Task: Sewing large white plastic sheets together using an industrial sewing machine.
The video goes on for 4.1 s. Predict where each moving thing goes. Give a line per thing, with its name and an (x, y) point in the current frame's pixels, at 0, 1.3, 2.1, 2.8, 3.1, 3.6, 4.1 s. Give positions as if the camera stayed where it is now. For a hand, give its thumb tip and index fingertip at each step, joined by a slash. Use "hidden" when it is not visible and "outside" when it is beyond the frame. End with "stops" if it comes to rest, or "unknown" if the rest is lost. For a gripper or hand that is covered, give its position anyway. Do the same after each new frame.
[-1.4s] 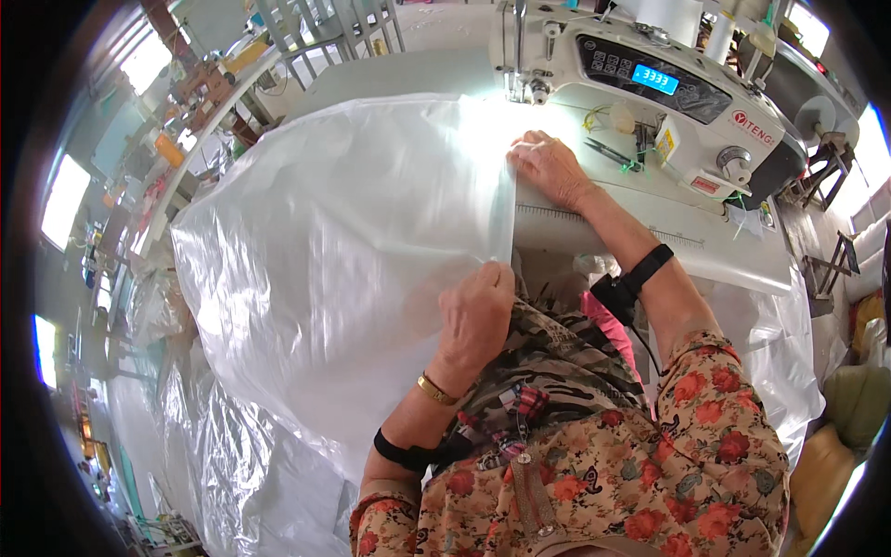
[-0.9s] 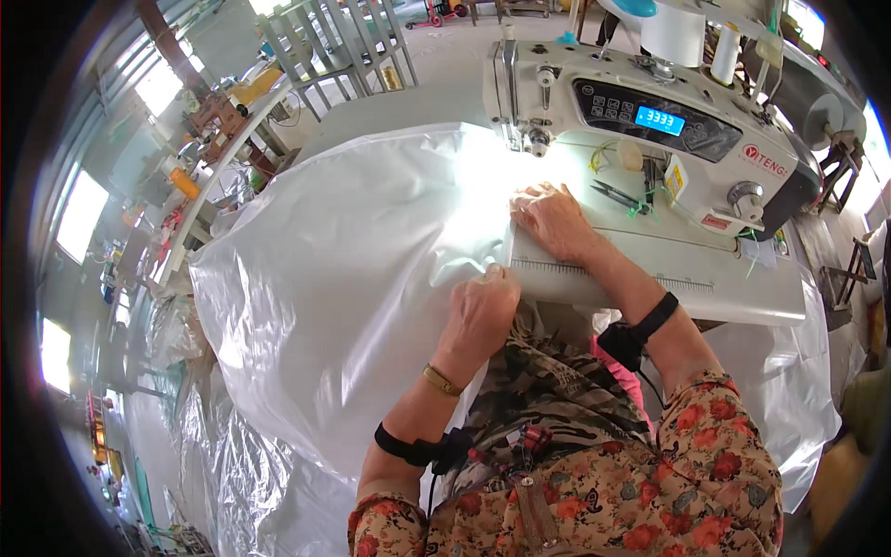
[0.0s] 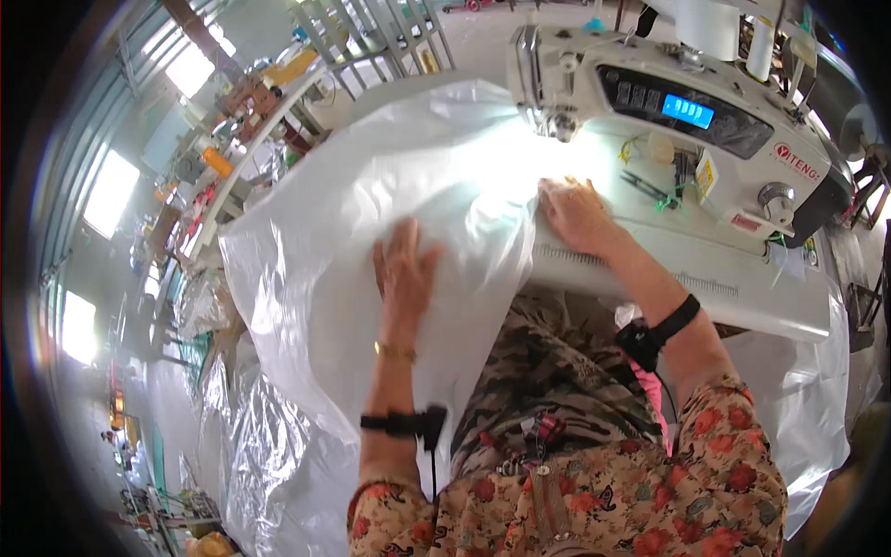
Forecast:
large white plastic sheet: (376, 251) (444, 278) (443, 280) (447, 295) (439, 294) (444, 302) (439, 304)
left hand: (444, 245)/(420, 216) (420, 222)/(402, 196) (497, 394)/(484, 379) (453, 380)/(453, 377) (441, 366)/(442, 356) (469, 383)/(462, 369) (503, 398)/(501, 370)
right hand: (546, 208)/(544, 182) (637, 372)/(655, 376) (462, 436)/(452, 427) (504, 414)/(508, 404) (511, 330)/(513, 315) (521, 459)/(503, 452) (522, 446)/(524, 441)

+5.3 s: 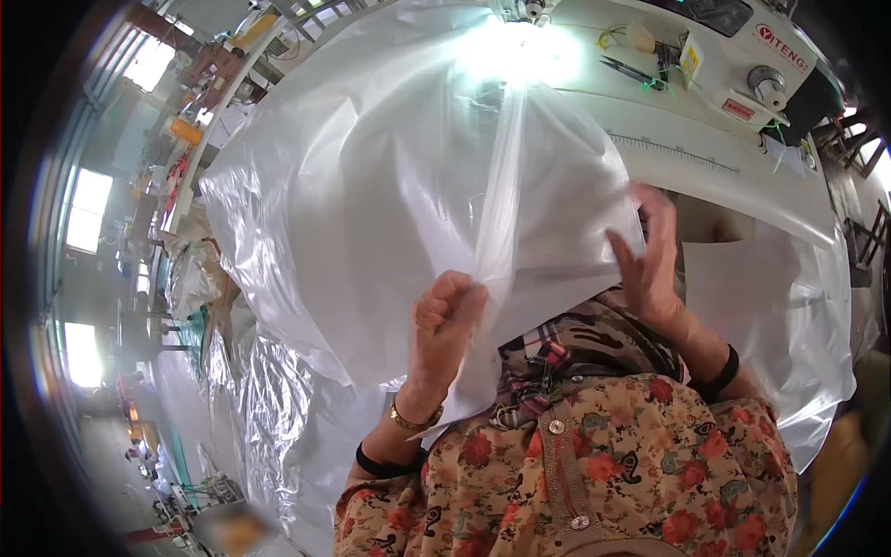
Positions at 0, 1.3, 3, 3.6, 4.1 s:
large white plastic sheet: (411, 195) (377, 227) (354, 238) (351, 220) (361, 194)
left hand: (480, 287)/(481, 297) (490, 300)/(488, 310) (453, 282)/(448, 273) (440, 296)/(440, 281) (503, 308)/(502, 306)
right hand: (614, 233)/(634, 196) (506, 377)/(511, 352) (486, 228)/(477, 218) (502, 143)/(499, 123) (503, 100)/(520, 75)

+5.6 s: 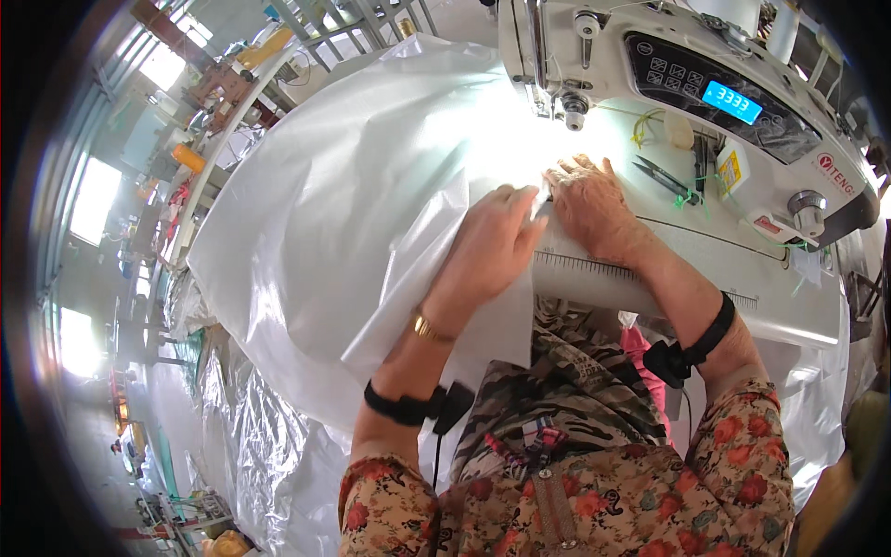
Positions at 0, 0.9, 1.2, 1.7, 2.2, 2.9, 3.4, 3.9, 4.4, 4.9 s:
large white plastic sheet: (369, 230) (361, 261) (363, 265) (367, 261) (418, 281) (415, 245) (396, 294) (394, 298) (399, 303) (405, 313)
left hand: (530, 226)/(533, 208) (428, 196)/(435, 188) (428, 200)/(432, 192) (425, 202)/(431, 192) (426, 206)/(431, 194) (470, 314)/(471, 286) (418, 294)/(404, 299) (511, 402)/(495, 399) (441, 391)/(442, 393) (485, 413)/(471, 400)
right hand: (562, 199)/(558, 182) (463, 346)/(470, 338) (455, 353)/(469, 367) (449, 350)/(466, 357) (599, 375)/(596, 384) (502, 324)/(496, 305) (498, 430)/(493, 431) (540, 350)/(519, 346) (536, 382)/(525, 395) (549, 422)/(551, 424)

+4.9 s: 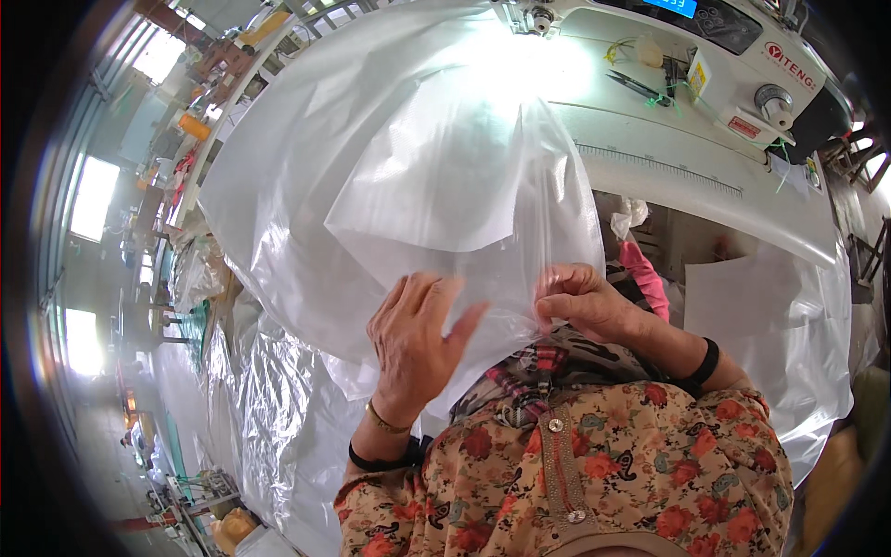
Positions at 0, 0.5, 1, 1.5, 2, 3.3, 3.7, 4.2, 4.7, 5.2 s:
large white plastic sheet: (393, 192) (387, 194) (384, 198) (393, 193) (391, 188) (364, 162) (363, 181) (357, 206) stops
left hand: (473, 302)/(458, 285) (519, 233)/(509, 233) (509, 241)/(515, 243) (511, 236)/(514, 247) (519, 230)/(508, 242) (464, 223)/(457, 227) (483, 257)/(485, 262) (495, 272)/(472, 253) (478, 251)/(468, 211) (474, 239)/(477, 212)
right hand: (541, 308)/(543, 313) (536, 307)/(544, 318) (501, 330)/(517, 321) (513, 330)/(529, 317) (577, 273)/(591, 275) (418, 290)/(429, 286) (508, 248)/(501, 239) (510, 247)/(499, 243) (497, 211)/(491, 203) (511, 158)/(513, 143)

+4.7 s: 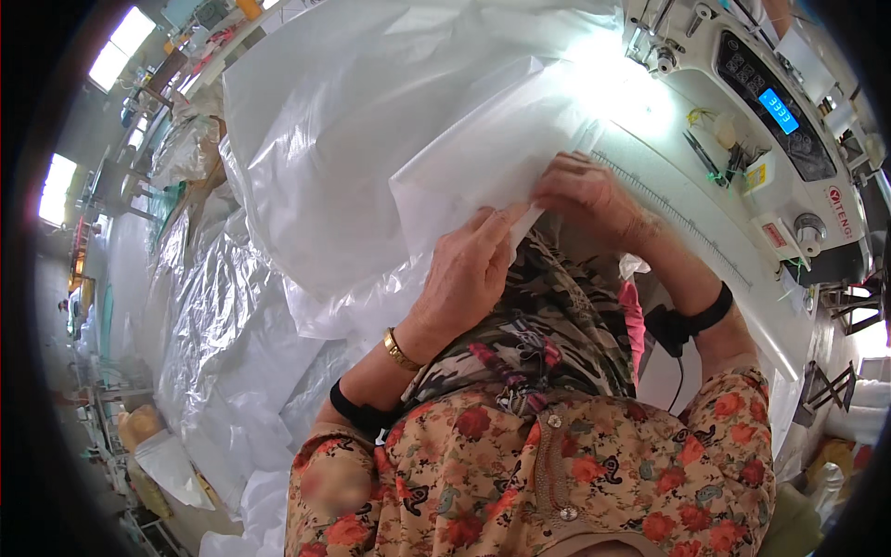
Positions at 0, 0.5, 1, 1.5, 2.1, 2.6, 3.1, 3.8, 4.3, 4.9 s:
large white plastic sheet: (404, 139) (398, 135) (438, 116) (449, 89) (450, 81) (461, 79) (466, 78) (462, 69) (442, 66) (437, 73)
left hand: (512, 241)/(521, 198) (512, 226)/(526, 202) (534, 255)/(545, 243) (526, 194)/(526, 195) (586, 129)/(584, 130) (577, 140)/(572, 133) (572, 130)/(564, 120) (581, 94)/(568, 92) (579, 96)/(570, 91) (574, 112)/(567, 104)
right hand: (543, 209)/(539, 199) (570, 164)/(578, 151) (586, 122)/(611, 108) (588, 136)/(610, 124) (601, 133)/(607, 121) (618, 121)/(608, 113) (603, 136)/(600, 131) (600, 129)/(597, 121) (612, 106)/(611, 103) (635, 84)/(641, 81)

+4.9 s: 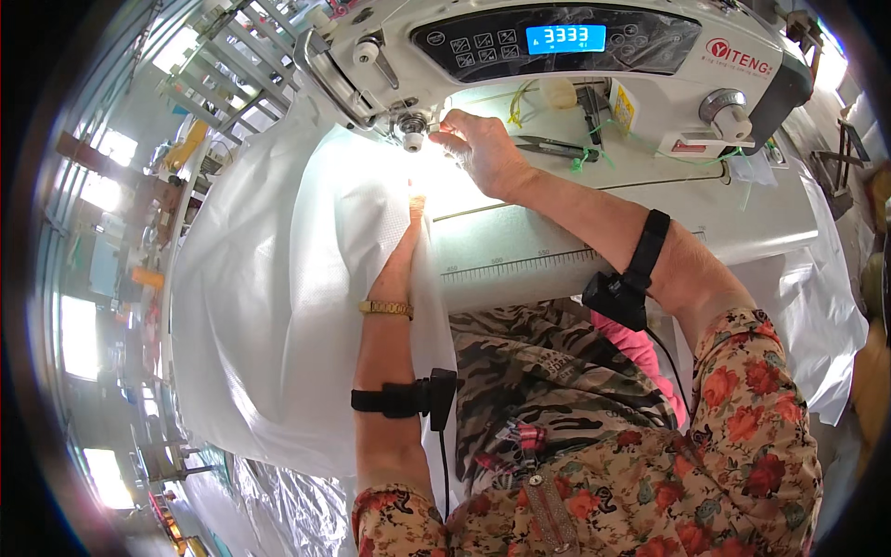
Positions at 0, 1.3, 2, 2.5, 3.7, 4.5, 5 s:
large white plastic sheet: (295, 299) (290, 313) (294, 335) (340, 374) (370, 472) (416, 421) (406, 430)
left hand: (415, 224)/(409, 214) (416, 202)/(384, 189) (438, 296)/(402, 268) (447, 445)/(444, 450) (438, 487)/(429, 471) outside (289, 548)/outside
right hand: (441, 141)/(444, 131) (430, 147)/(449, 130) (465, 218)/(462, 200) (456, 422)/(418, 412) (465, 491)/(466, 475) (760, 242)/(759, 232) (758, 216)/(761, 208)

